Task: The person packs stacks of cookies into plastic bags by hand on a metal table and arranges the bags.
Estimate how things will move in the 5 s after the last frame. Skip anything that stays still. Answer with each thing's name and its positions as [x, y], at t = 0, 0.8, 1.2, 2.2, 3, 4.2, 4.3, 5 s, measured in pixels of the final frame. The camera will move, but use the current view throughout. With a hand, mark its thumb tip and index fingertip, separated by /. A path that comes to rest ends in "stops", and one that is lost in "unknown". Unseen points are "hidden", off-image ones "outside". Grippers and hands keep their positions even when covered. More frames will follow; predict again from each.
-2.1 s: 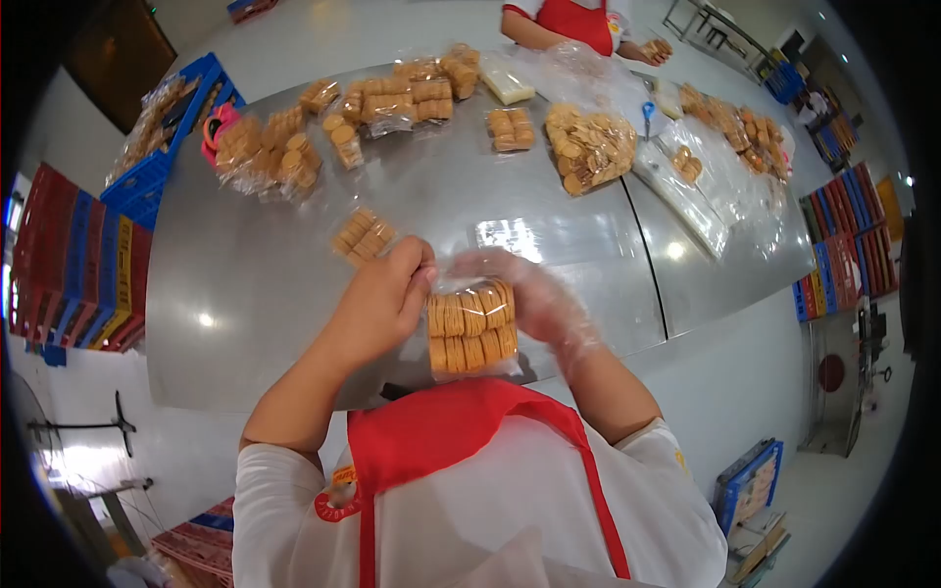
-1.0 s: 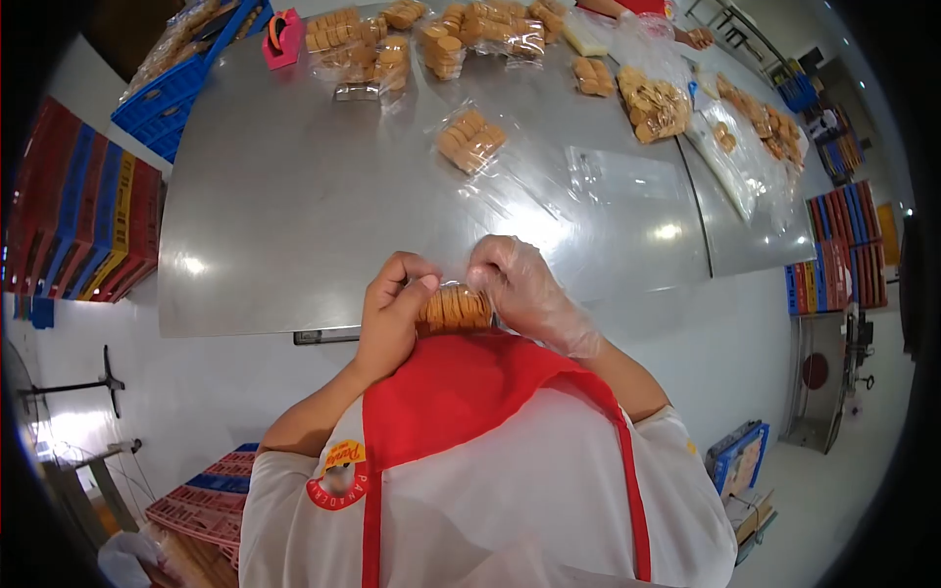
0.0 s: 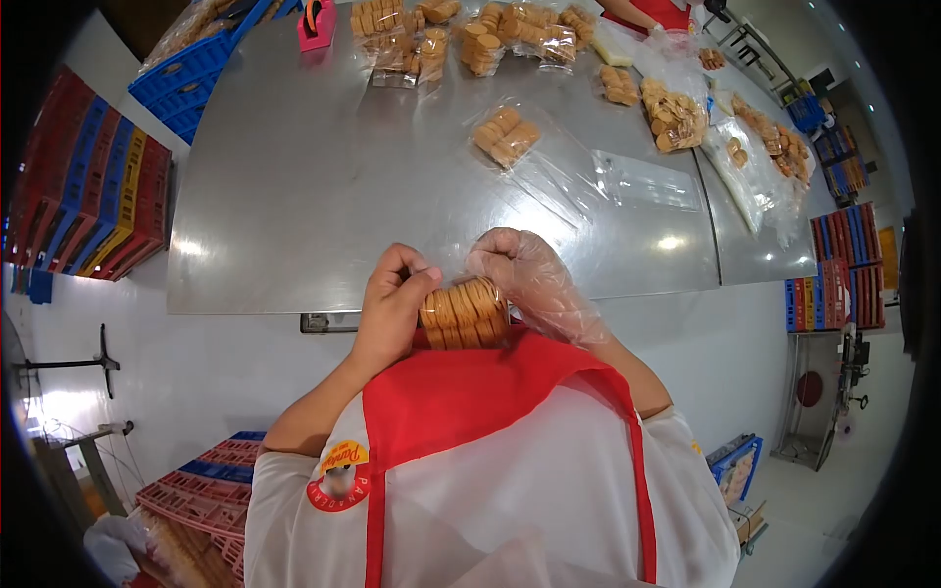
small clear pack of cookies: [463, 313] [495, 302] [554, 251] [675, 268] [667, 210] [581, 188] [584, 178] [541, 133]
long clear plastic bag holding cookie packs: [525, 157] [525, 157] [525, 157] [525, 157] [573, 160] [579, 204] [584, 203] [538, 168]
left hand: [430, 272]/[427, 268] [497, 327]/[471, 276] [553, 243]/[550, 242] [617, 212]/[619, 198] [647, 194]/[663, 165] [651, 281]/[666, 231] [654, 300]/[660, 251] [525, 156]/[486, 136]
right hand: [474, 259]/[465, 261] [520, 274]/[502, 279] [642, 232]/[566, 210] [691, 269]/[668, 249] [668, 226]/[673, 183] [618, 206]/[614, 199] [610, 188]/[601, 186] [558, 195]/[556, 193]

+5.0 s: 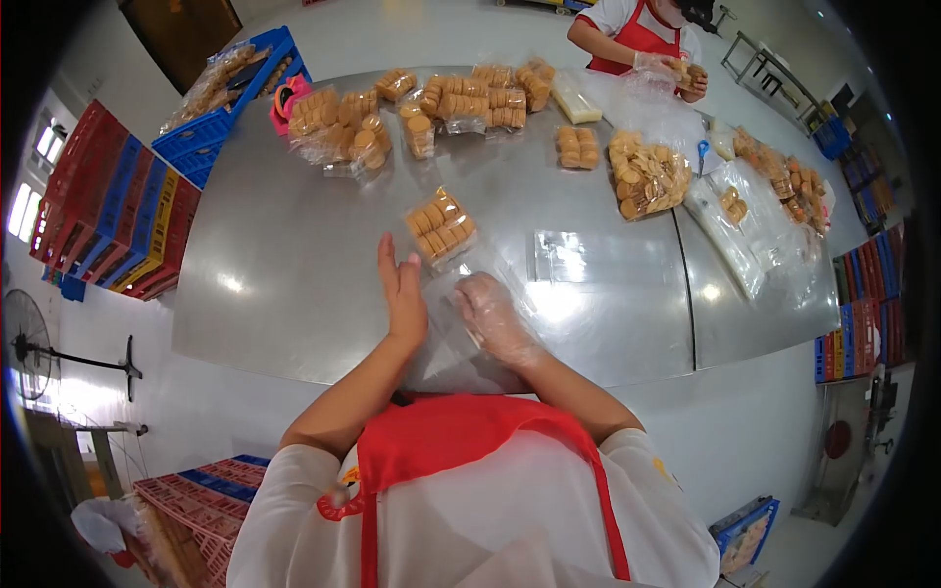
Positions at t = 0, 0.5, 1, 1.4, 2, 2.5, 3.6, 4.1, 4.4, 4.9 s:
small clear pack of cookies: [441, 228] [446, 217] [447, 214] [466, 242] [463, 279] [438, 248] stops
long clear plastic bag holding cookie packs: [459, 257] [462, 247] [465, 252] [468, 242] [464, 271] [441, 224] stops
small clear pack of cookies: [370, 144] [370, 144] [370, 144] [370, 144] [370, 144] [370, 144] [320, 310] [429, 362] [440, 363] [443, 364]
left hand: [414, 257]/[390, 235] [449, 249]/[418, 221] [434, 271]/[449, 254] [431, 208]/[436, 210] [461, 328]/[430, 257] [439, 287]/[419, 235] [307, 268]/[309, 266] [414, 319]/[418, 313] [428, 332]/[431, 327] [423, 340]/[425, 340]
right hand: [459, 291]/[458, 289] [447, 250]/[436, 238] [491, 337]/[496, 342] [545, 321]/[538, 332] [502, 315]/[510, 258] [468, 284]/[461, 232] [492, 293]/[486, 278] [442, 335]/[436, 326] [454, 329]/[450, 330] [457, 338]/[450, 334]

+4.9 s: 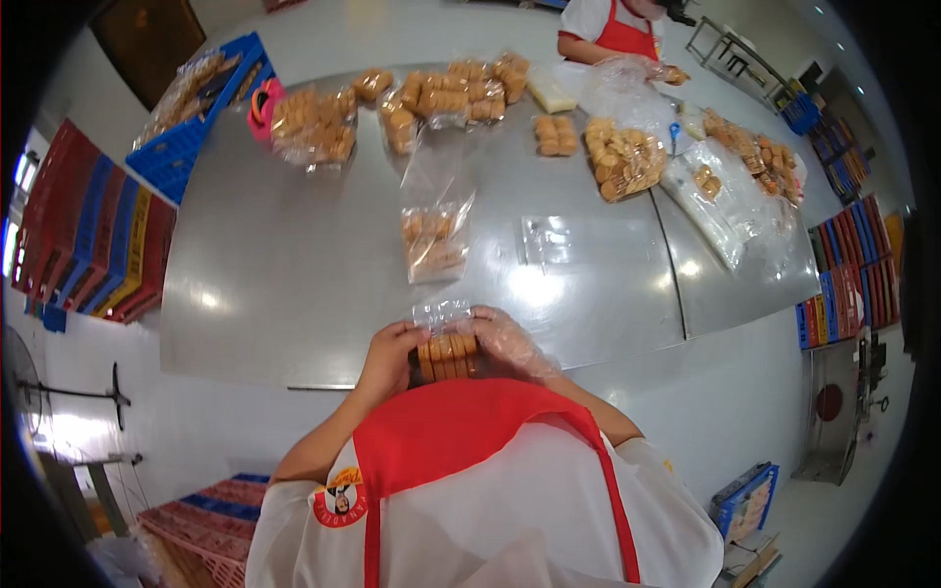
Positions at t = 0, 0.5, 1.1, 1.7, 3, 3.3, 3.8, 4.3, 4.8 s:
long clear plastic bag holding cookie packs: [437, 218] [437, 218] [437, 218] [437, 218] [437, 218] [432, 215] [431, 219] [442, 247] [444, 265]
small clear pack of cookies: [447, 353] [447, 343] [449, 348] [457, 350] [502, 332] [505, 335] [500, 333] [525, 178] [446, 233]
left hand: [425, 330]/[427, 330] [429, 321]/[437, 318] [425, 335]/[435, 327] [434, 330]/[442, 318] [431, 169]/[450, 146] [410, 175]/[425, 171] [389, 180]/[412, 160] [413, 225]/[445, 179] [415, 247]/[448, 187]
right hand: [459, 325]/[450, 322] [454, 313]/[454, 319] [458, 331]/[453, 328] [468, 312]/[452, 313] [518, 322]/[485, 304] [524, 333]/[489, 305] [516, 337]/[491, 309] [521, 222]/[514, 128] [461, 266]/[450, 228]

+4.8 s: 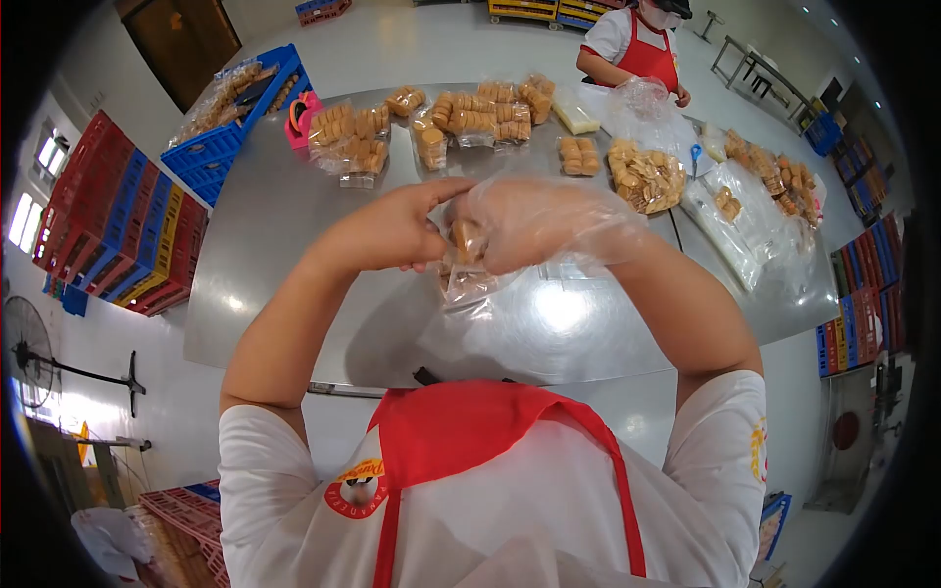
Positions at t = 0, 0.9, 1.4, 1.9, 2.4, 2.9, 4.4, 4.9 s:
long clear plastic bag holding cookie packs: [466, 269] [453, 247] stops
small clear pack of cookies: [469, 240] [460, 257] stops
small clear pack of cookies: [429, 143] [429, 143] [429, 143] [427, 132] [420, 144] [477, 307] [467, 351] [470, 358]
left hand: [440, 249]/[473, 197] [463, 331]/[482, 303] [432, 324]/[431, 301] [445, 138]/[423, 115] [413, 147]/[399, 125] [456, 337]/[436, 244] [448, 312]/[443, 302] [445, 319]/[450, 320]
right hand: [480, 269]/[473, 235] [444, 273]/[435, 245] [522, 360]/[515, 352] [536, 320]/[530, 317] [537, 314]/[532, 314] [519, 282]/[502, 263] [487, 303]/[492, 306] [474, 307]/[468, 317]

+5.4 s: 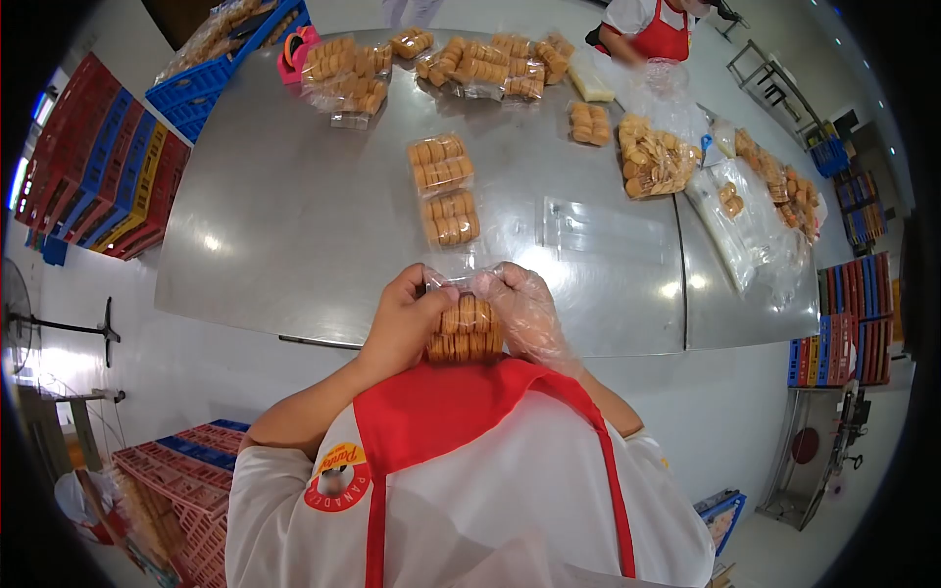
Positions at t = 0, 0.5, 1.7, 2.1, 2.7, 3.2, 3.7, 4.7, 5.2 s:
small clear pack of cookies: [465, 326] [472, 331] [463, 336] [500, 311] [549, 302] [601, 320] [598, 317] [588, 310] [588, 302]
left hand: [454, 291]/[451, 286] [441, 286]/[438, 296] [454, 366]/[446, 318] [466, 315]/[465, 293] [512, 288]/[508, 316] [516, 309]/[530, 276] [508, 245]/[515, 214] [335, 199]/[331, 185] [474, 300]/[493, 289]
right hand: [479, 279]/[475, 291] [483, 282]/[472, 291] [480, 330]/[472, 324] [551, 304]/[493, 263] [539, 304]/[548, 257] [599, 320]/[589, 288] [599, 315]/[577, 281] [590, 307]/[573, 277] [595, 316]/[587, 273]

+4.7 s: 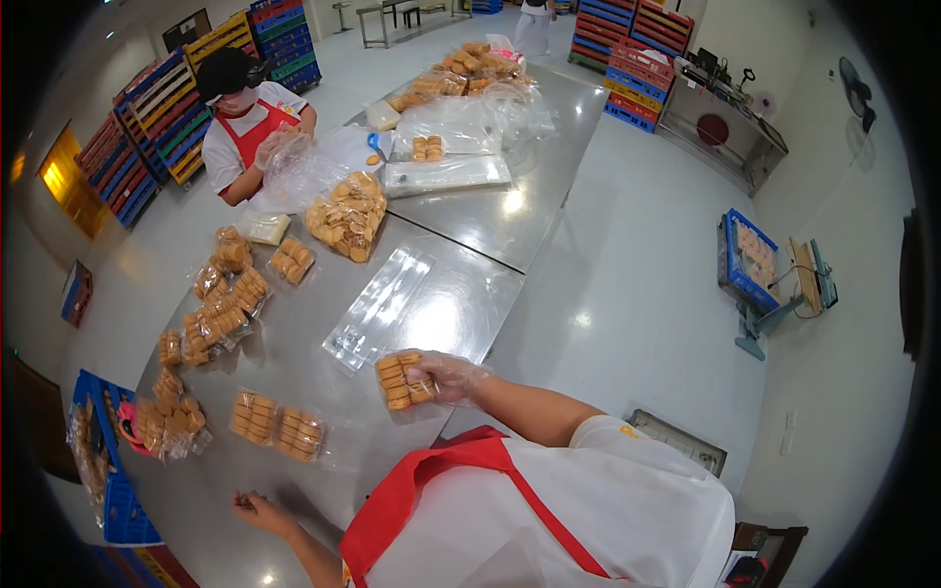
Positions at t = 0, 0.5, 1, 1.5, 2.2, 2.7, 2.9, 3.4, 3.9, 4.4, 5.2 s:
long clear plastic bag holding cookie packs: [291, 431] [291, 431] [290, 430] [308, 420] [328, 419] [331, 425] [320, 429] [263, 436] [267, 456] [304, 462] [303, 461]
small clear pack of cookies: [406, 379] [395, 380] [380, 466] [382, 413] [342, 414] [341, 427] [325, 432] [289, 445] [234, 463] [291, 474] [290, 446]
left hand: [248, 494]/[238, 489] [349, 465]/[347, 448] [348, 461]/[341, 430] [367, 434]/[357, 396] [396, 434]/[385, 404] [409, 445]/[393, 409] [397, 443]/[383, 412] [295, 438]/[275, 395] [178, 463]/[160, 429] [346, 466]/[290, 443] [269, 462]/[261, 446]
right hand: [409, 372]/[386, 366] [410, 380]/[382, 358] [382, 460]/[358, 456] [373, 410]/[354, 403] [366, 424]/[350, 413] [378, 432]/[363, 413] [361, 413]/[366, 385] [320, 462]/[309, 459] [226, 439]/[205, 438] [284, 500]/[290, 478] [349, 427]/[356, 431]

